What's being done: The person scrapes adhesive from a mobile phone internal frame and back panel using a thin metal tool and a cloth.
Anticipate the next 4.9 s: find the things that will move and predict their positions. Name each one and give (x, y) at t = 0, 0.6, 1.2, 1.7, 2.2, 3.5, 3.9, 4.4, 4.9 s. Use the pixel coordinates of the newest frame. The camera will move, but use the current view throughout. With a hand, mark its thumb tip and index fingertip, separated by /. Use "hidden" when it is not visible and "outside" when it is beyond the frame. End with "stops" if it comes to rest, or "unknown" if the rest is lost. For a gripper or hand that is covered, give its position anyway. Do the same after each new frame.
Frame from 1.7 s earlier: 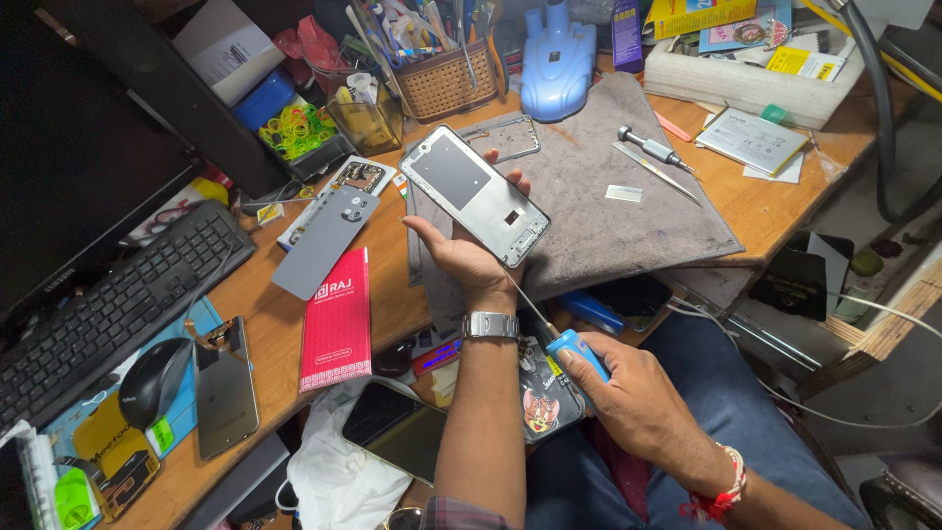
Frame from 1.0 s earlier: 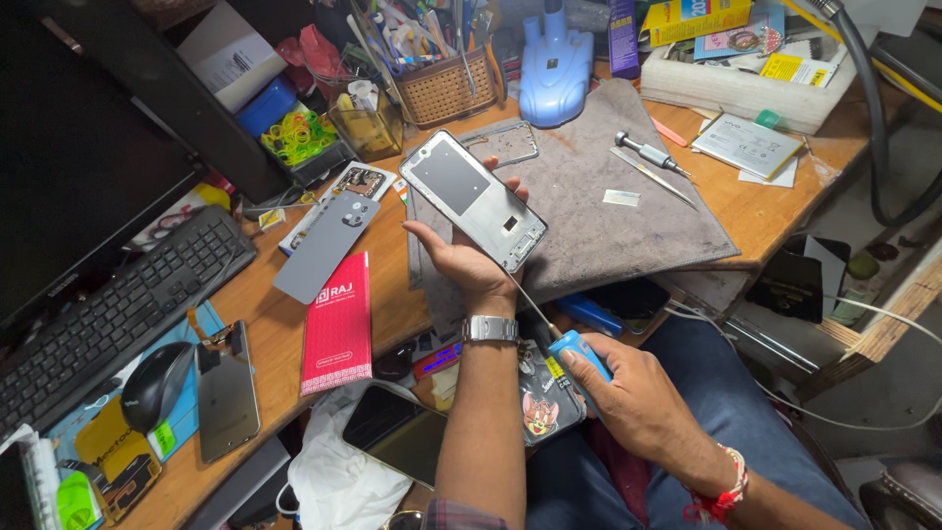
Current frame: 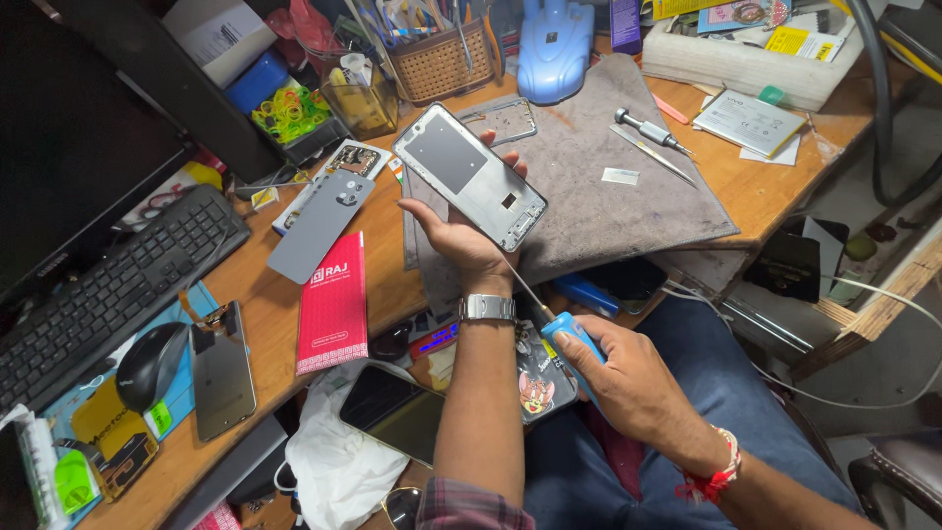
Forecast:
silver phone internal frame: (471, 178) (473, 178) (473, 179) (473, 181) (474, 184) (477, 187) (480, 186) (478, 207) (477, 207)
blue electric glue remover tool: (575, 346) (579, 348) (580, 348) (572, 344) (573, 345) (568, 345) (565, 344) (569, 350) (594, 353)
left hand: (393, 203)/(446, 132) (393, 203)/(452, 131) (397, 199)/(449, 132) (394, 202)/(449, 131) (398, 202)/(456, 132) (402, 200)/(461, 135) (406, 201)/(463, 137) (409, 195)/(459, 136) (433, 182)/(466, 129)
right hand: (559, 335)/(557, 347) (563, 337)/(557, 354) (563, 337)/(561, 356) (557, 332)/(553, 349) (558, 335)/(555, 342) (551, 336)/(551, 355) (549, 337)/(546, 347) (553, 351)/(550, 350) (575, 351)/(577, 359)

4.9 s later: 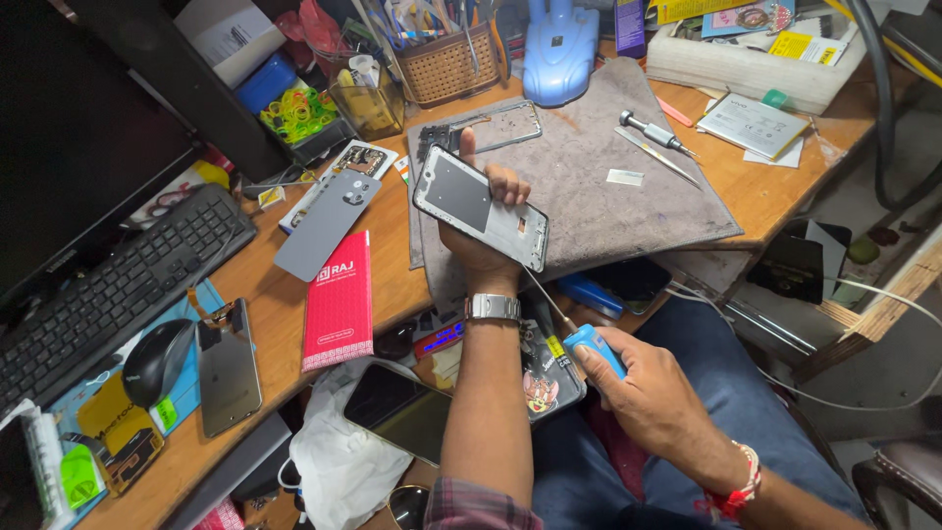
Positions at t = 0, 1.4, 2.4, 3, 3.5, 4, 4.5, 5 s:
blue electric glue remover tool: (596, 353) (561, 371) (572, 345) (575, 343) (560, 338) (525, 349) (544, 326) (519, 331)
left hand: (438, 183)/(471, 131) (445, 185)/(474, 136) (451, 178)/(478, 132) (450, 180)/(478, 132) (452, 178)/(477, 133) (451, 178)/(477, 133) (458, 175)/(481, 131) (446, 178)/(481, 133)
right hand: (578, 351)/(580, 359) (546, 368)/(541, 362) (557, 343)/(556, 344) (558, 338)/(557, 338) (542, 336)/(540, 331) (509, 345)/(510, 337) (527, 326)/(526, 318) (501, 334)/(503, 319)

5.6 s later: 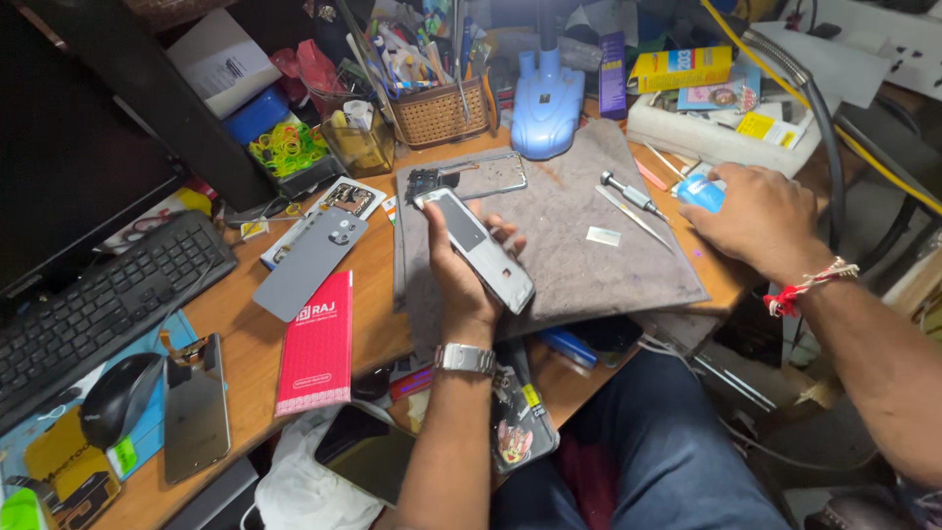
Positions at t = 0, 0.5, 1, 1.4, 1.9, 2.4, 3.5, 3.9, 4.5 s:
silver phone internal frame: (478, 249) (516, 252) (524, 269) (525, 260) (520, 258) (548, 261) (535, 257) stops
thin metal tweezers: (634, 218) (619, 186) (661, 168) (607, 164) (591, 183) (663, 201) (635, 246) (614, 242) (622, 246)
left hand: (419, 208)/(475, 205) (475, 185)/(537, 207) (555, 230)/(523, 223) (566, 270)/(497, 218) (545, 296)/(486, 243) (516, 277)/(540, 228) (556, 260)/(484, 222) stops
right hand: (685, 212)/(711, 179) (630, 226)/(645, 215) (661, 202)/(657, 199) (593, 200)/(594, 194) (576, 204)/(580, 201) (659, 219)/(659, 220) (626, 265)/(634, 267) stops

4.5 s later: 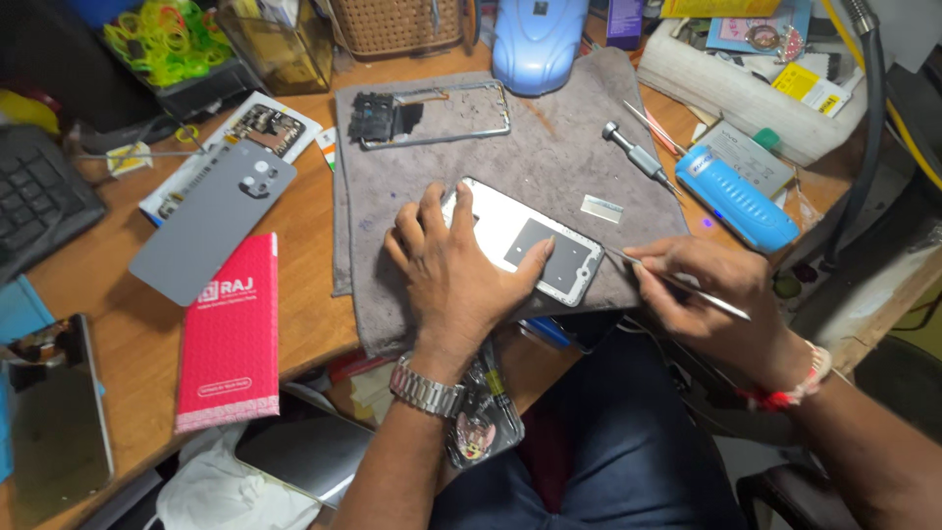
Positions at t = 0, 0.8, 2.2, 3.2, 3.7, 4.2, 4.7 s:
thin metal tweezers: (679, 283) (681, 278) (674, 276) (671, 279) (674, 274) (669, 270) (630, 256)
right hand: (643, 273)/(649, 270) (649, 272)/(658, 270) (632, 262)/(627, 250) (637, 271)/(633, 255) (628, 265)/(623, 252) (623, 263)/(620, 251) (617, 265)/(617, 251)

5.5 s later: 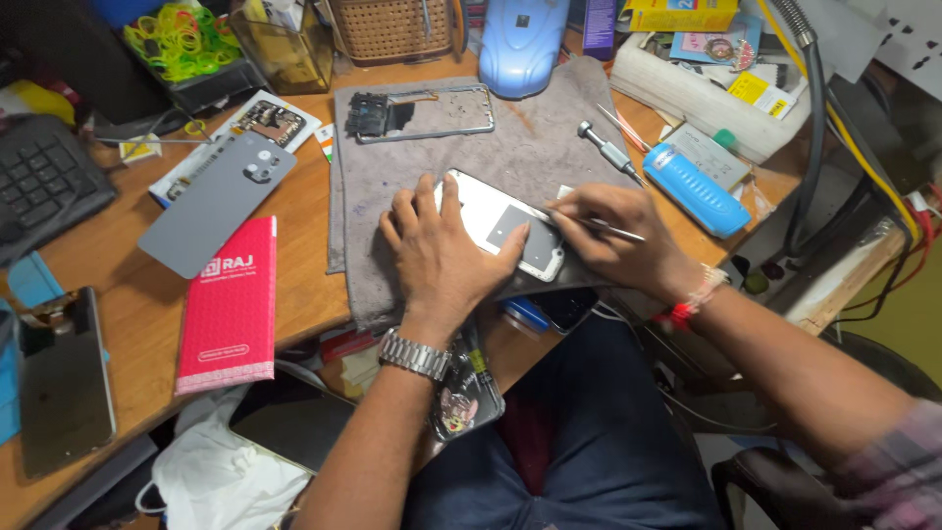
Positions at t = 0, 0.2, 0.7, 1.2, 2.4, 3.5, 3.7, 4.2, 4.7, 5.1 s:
thin metal tweezers: (596, 225) (580, 219) (559, 208) (574, 219) (524, 193) (554, 194) (552, 194) (542, 200) (498, 177) (508, 177)
right hand: (561, 222)/(567, 215) (554, 217)/(565, 215) (535, 209)/(540, 205) (534, 204)/(534, 199) (505, 196)/(519, 194) (525, 198)/(542, 197) (523, 198)/(544, 203) (494, 195)/(504, 193) (479, 185)/(493, 181) (476, 179)/(480, 174)

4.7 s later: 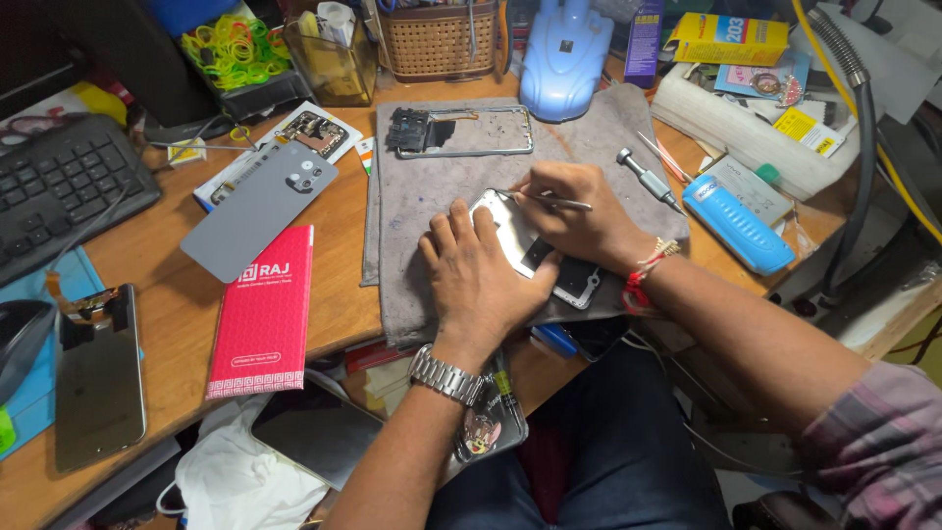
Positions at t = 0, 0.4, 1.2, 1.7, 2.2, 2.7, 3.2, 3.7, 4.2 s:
silver phone internal frame: (530, 249) (533, 248) (543, 248) (545, 249) (552, 248) (553, 205) (536, 230) (517, 213) (521, 281)
thin metal tweezers: (545, 199) (554, 199) (554, 171) (583, 161) (715, 161) (821, 214) (701, 313) (720, 320) (749, 320)
gray cloth: (508, 180) (508, 180) (508, 180) (508, 180) (508, 180) (508, 180) (658, 218) (647, 228) (622, 225)
left hand: (557, 260)/(482, 211) (558, 261)/(484, 210) (562, 258)/(487, 212) (565, 258)/(486, 206) (533, 221)/(489, 188) (544, 126)/(540, 116) (501, 162)/(501, 157) (477, 162)/(479, 161) (530, 191)/(531, 200)
right hand: (525, 206)/(538, 203) (521, 200)/(525, 195) (521, 180)/(529, 183) (542, 161)/(553, 161) (684, 149)/(687, 151) (786, 199)/(789, 185) (663, 315)/(663, 297) (684, 322)/(677, 302) (697, 320)/(701, 295)

